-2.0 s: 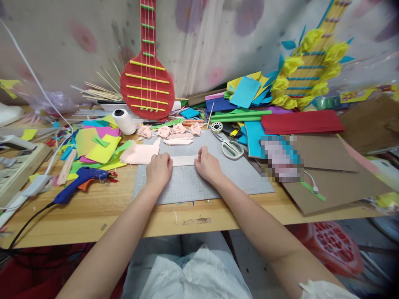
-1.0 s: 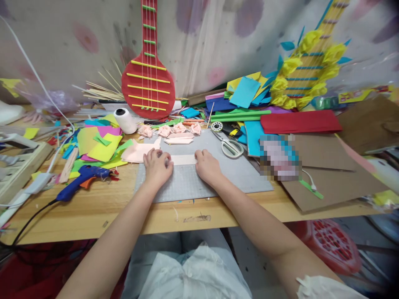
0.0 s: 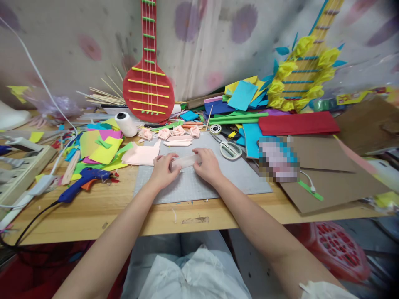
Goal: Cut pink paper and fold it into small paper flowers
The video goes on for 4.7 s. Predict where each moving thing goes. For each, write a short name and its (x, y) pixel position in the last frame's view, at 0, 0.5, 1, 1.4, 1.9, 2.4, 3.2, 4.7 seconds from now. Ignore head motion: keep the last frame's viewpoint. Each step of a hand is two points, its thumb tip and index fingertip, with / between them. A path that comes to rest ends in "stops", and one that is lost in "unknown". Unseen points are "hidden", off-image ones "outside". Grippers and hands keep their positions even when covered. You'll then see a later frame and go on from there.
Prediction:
pale pink paper piece: (185, 162) (182, 164) (181, 156) (183, 155) (184, 154) (182, 154) (181, 153) (184, 155)
left hand: (180, 167)/(179, 157) (174, 162)/(173, 155) (169, 159)/(167, 153) (172, 164)/(173, 159) (174, 171)/(180, 165) (173, 169)/(176, 167) (178, 164)/(175, 167) (174, 164)/(174, 166)
right hand: (198, 162)/(193, 151) (195, 166)/(188, 162) (184, 167)/(179, 167) (190, 166)/(185, 166) (189, 166)/(182, 167) (182, 163)/(184, 165) (182, 163)/(186, 163) (190, 166)/(190, 166)

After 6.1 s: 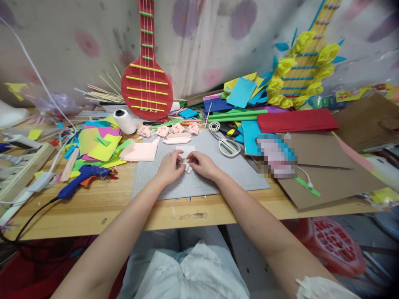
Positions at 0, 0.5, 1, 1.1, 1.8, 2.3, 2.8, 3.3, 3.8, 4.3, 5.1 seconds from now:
pale pink paper piece: (186, 158) (186, 156) (186, 157) (186, 156) (184, 154) (181, 150) stops
left hand: (184, 165)/(185, 154) (184, 167)/(186, 167) (184, 165)/(186, 161) (182, 165)/(185, 161) (178, 164)/(184, 158) (171, 159)/(181, 148) (177, 154)/(179, 147) (179, 156)/(179, 150) (178, 157)/(179, 157) (179, 156)/(179, 156) (180, 159)/(178, 156)
right hand: (191, 165)/(187, 161) (191, 164)/(187, 162) (193, 163)/(187, 161) (194, 165)/(186, 161) (193, 159)/(187, 153) (193, 156)/(184, 148) (186, 152)/(185, 145) (184, 156)/(185, 152) (184, 157)/(183, 157) stops

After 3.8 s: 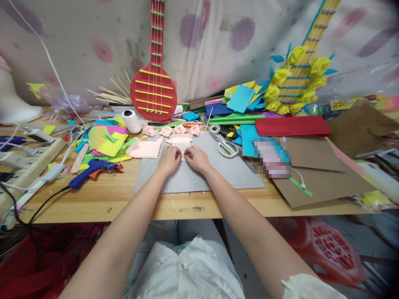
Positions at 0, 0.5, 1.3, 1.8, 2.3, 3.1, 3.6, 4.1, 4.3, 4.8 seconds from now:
pale pink paper piece: (182, 149) (182, 150) (182, 150) (181, 151) (182, 150) (181, 152) (180, 155) (184, 158) stops
left hand: (180, 155)/(181, 156) (180, 154)/(181, 155) (181, 158)/(180, 155) (172, 156)/(179, 154) (175, 155)/(178, 148) (169, 153)/(177, 146) (168, 148)/(179, 143) (177, 157)/(182, 150) (179, 158)/(188, 150) (183, 157)/(189, 155)
right hand: (185, 156)/(184, 156) (185, 156)/(184, 155) (185, 156)/(185, 156) (183, 159)/(185, 155) (183, 158)/(185, 155) (199, 150)/(197, 146) stops

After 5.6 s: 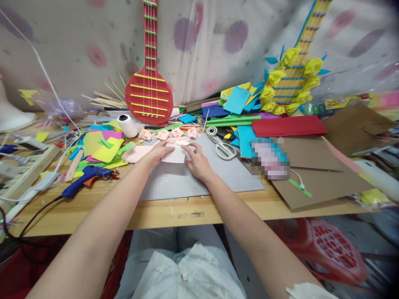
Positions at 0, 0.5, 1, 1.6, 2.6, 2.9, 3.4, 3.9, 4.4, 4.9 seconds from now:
left hand: (178, 149)/(176, 144) (173, 160)/(174, 153) (172, 166)/(173, 165) (175, 162)/(172, 165) (174, 164)/(176, 163) (166, 162)/(172, 153) (178, 155)/(180, 145) (167, 163)/(176, 157) (168, 166)/(172, 165) (170, 166)/(174, 167)
right hand: (190, 161)/(181, 150) (182, 165)/(179, 164) (180, 163)/(181, 164) (180, 161)/(182, 162) (186, 161)/(183, 157) (190, 161)/(185, 156) (190, 161)/(186, 158) (188, 163)/(182, 160) (184, 165)/(177, 160) (183, 166)/(176, 162)

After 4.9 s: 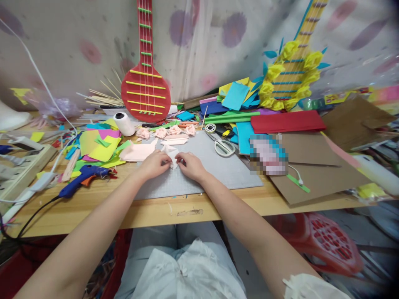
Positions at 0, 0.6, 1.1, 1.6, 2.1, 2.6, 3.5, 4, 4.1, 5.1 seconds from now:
left hand: (168, 165)/(172, 165) (169, 161)/(172, 156) (170, 162)/(171, 162) (171, 162)/(170, 161) (170, 162)/(170, 161) (163, 164)/(170, 161) (158, 163)/(164, 157) (160, 153)/(168, 153) (164, 153)/(169, 154) (168, 161)/(170, 156)
right hand: (181, 164)/(174, 160) (179, 163)/(174, 160) (179, 163)/(174, 160) (174, 164)/(174, 161) (173, 166)/(173, 160) (174, 166)/(173, 159) (176, 167)/(173, 160) (190, 154)/(187, 151) (190, 154)/(187, 151) (187, 159)/(184, 155)

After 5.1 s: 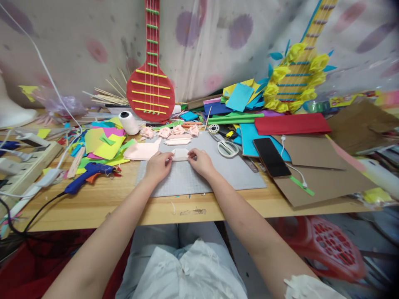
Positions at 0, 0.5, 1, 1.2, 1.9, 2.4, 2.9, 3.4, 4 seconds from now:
left hand: (171, 160)/(174, 155) (174, 157)/(173, 151) (174, 158)/(172, 149) (175, 158)/(175, 156) (169, 159)/(176, 158) (180, 158)/(176, 158) (168, 152)/(173, 149) (176, 151)/(175, 146) (186, 155)/(189, 148)
right hand: (191, 159)/(188, 155) (189, 157)/(188, 153) (188, 157)/(188, 155) (188, 157)/(187, 156) (191, 157)/(189, 155) (191, 157)/(190, 154) (191, 157)/(190, 154) (199, 153)/(197, 149) (201, 150)/(201, 146)

